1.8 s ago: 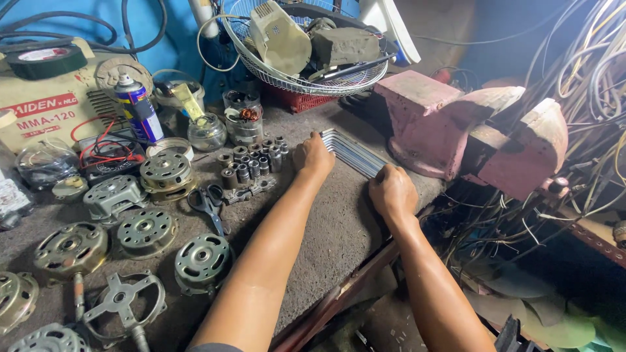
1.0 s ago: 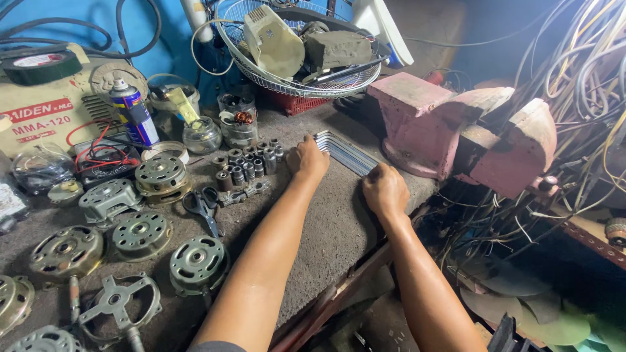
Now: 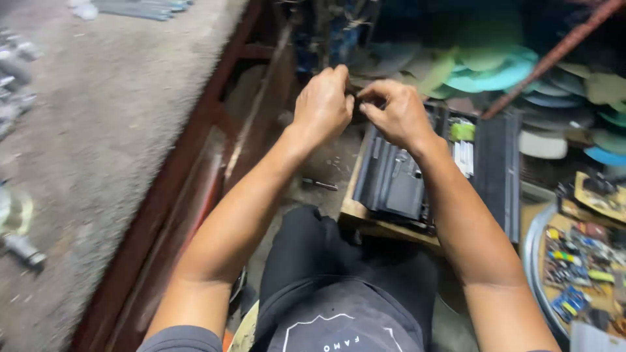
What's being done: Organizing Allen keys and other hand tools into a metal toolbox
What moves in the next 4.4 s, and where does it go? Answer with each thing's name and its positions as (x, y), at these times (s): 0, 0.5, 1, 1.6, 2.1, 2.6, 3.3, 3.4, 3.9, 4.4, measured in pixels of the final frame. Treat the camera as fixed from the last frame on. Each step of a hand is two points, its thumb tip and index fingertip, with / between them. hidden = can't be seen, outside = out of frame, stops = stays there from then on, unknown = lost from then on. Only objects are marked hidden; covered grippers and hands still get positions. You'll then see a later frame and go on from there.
medium silver Allen key: hidden hidden hidden (468, 192) (469, 196) (452, 195) (431, 191) (425, 191) (420, 198) (414, 206)
thin silver Allen key: hidden hidden hidden hidden hidden hidden (450, 194) (450, 195) (447, 189) (439, 182)
left hand: (345, 96)/(341, 84) (442, 185)/(440, 180) (449, 204)/(449, 203) (446, 207)/(447, 204) (445, 202)/(449, 192) (432, 178)/(434, 177) (408, 172)/(412, 172) (404, 170)/(408, 171) (406, 173)/(403, 173) (404, 180)/(402, 181)
right hand: (368, 107)/(362, 97) (467, 194)/(464, 188) (464, 210)/(458, 211) (464, 215)/(461, 214) (469, 216)/(465, 209) (466, 212)/(454, 205) (451, 212)/(454, 209) (451, 214)/(453, 213) (450, 209)/(448, 203) (444, 204)/(440, 198)

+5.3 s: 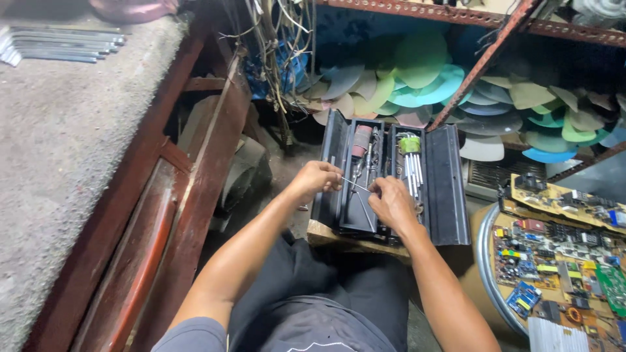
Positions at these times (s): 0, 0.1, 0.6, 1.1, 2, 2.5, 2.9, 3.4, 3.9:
thin silver Allen key: (354, 184) (344, 179) (275, 110) (159, 82) (123, 71) (117, 71) (116, 72) (115, 72) (113, 68)
left hand: (339, 177)/(341, 175) (329, 177)/(330, 173) (227, 101)/(235, 101) (80, 71)/(81, 66) (44, 69)/outside (38, 68)/outside (36, 68)/outside (36, 69)/outside (19, 62)/outside
right hand: (374, 197)/(372, 193) (366, 192)/(364, 187) (285, 130)/(281, 122) (157, 89)/(154, 81) (119, 74)/(132, 70) (114, 73)/(129, 67) (112, 72)/(129, 64) stops

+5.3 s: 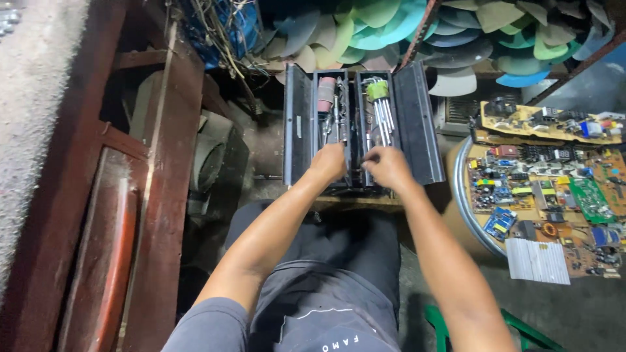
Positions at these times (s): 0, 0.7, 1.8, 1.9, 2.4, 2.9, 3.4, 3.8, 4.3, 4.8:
medium silver Allen key: hidden (352, 162) (17, 100) outside outside outside outside outside outside outside
left hand: (340, 163)/(339, 158) (352, 156)/(350, 150) (65, 65)/(73, 60) (33, 57)/(39, 50) outside outside outside outside outside outside
right hand: (367, 166)/(366, 159) (355, 177)/(354, 171) (170, 97)/(161, 88) (135, 89)/(126, 81) (37, 76)/(35, 72) (3, 65)/(13, 61) outside/(3, 56) outside/(6, 55) outside/(12, 55) outside/(4, 52)

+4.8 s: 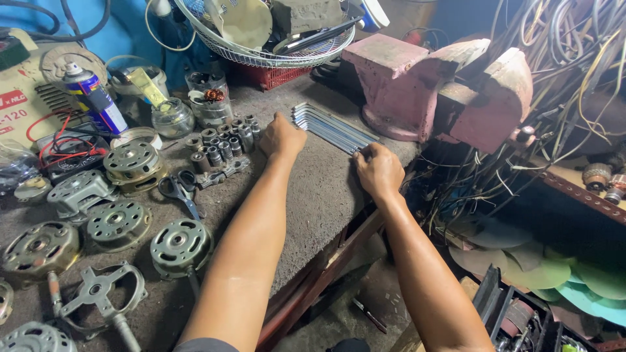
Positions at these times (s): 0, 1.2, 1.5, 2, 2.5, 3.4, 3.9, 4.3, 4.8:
medium silver Allen key: (330, 143) (357, 168) stops
left hand: (296, 131)/(286, 124) outside/(505, 351) outside outside outside outside outside outside outside
right hand: (357, 156)/(361, 155) outside outside outside outside outside outside outside outside

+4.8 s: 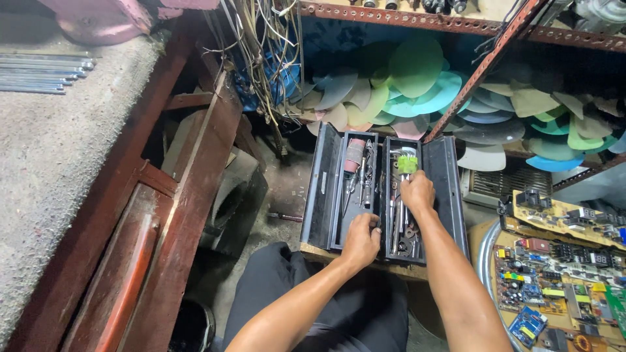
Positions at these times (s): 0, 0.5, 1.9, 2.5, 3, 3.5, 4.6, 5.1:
Allen key set in green holder: (407, 166) (414, 169) (375, 174) (367, 189) (374, 190) (384, 191) (402, 212) (373, 204)
large long silver Allen key: hidden hidden (358, 159) (352, 179) (357, 187) (371, 174) (327, 133) (344, 147)
left hand: (378, 230)/(378, 221) (384, 230)/(384, 220) (375, 181)/(372, 178) (343, 182)/(346, 186) (352, 191)/(356, 198) (359, 169)/(361, 170) (302, 107)/(307, 110) (287, 126)/(298, 129)
right hand: (409, 182)/(411, 180) (413, 188)/(416, 186) (370, 198)/(383, 179) (366, 209)/(378, 193) (368, 205)/(377, 179) (371, 198)/(392, 190) (385, 220)/(404, 207) (362, 216)/(374, 194)

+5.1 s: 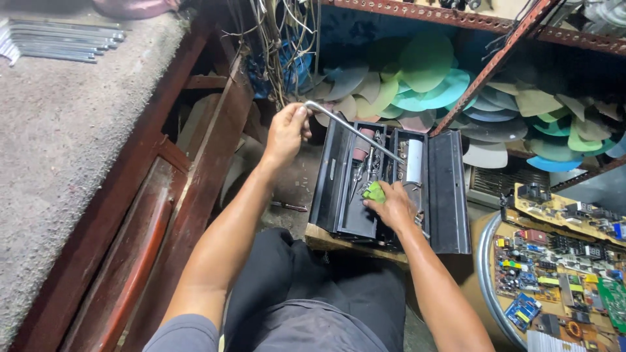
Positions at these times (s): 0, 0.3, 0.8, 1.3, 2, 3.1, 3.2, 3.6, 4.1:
Allen key set in green holder: (376, 194) (372, 190) (400, 204) stops
large long silver Allen key: (356, 132) (356, 140) (361, 158) (338, 150) (279, 111) (63, 78) (65, 85) (57, 85) (52, 77)
left hand: (302, 108)/(312, 112) (305, 118)/(315, 122) (325, 131)/(333, 131) (305, 123)/(313, 125) (224, 78)/(225, 77) outside outside outside outside
right hand: (365, 203)/(378, 183) (362, 199)/(374, 179) (418, 163)/(411, 157) (359, 176)/(353, 184) (321, 152)/(316, 150) (108, 97)/(119, 98) (104, 97)/(118, 100) (94, 101)/(105, 100) (80, 89)/(97, 92)

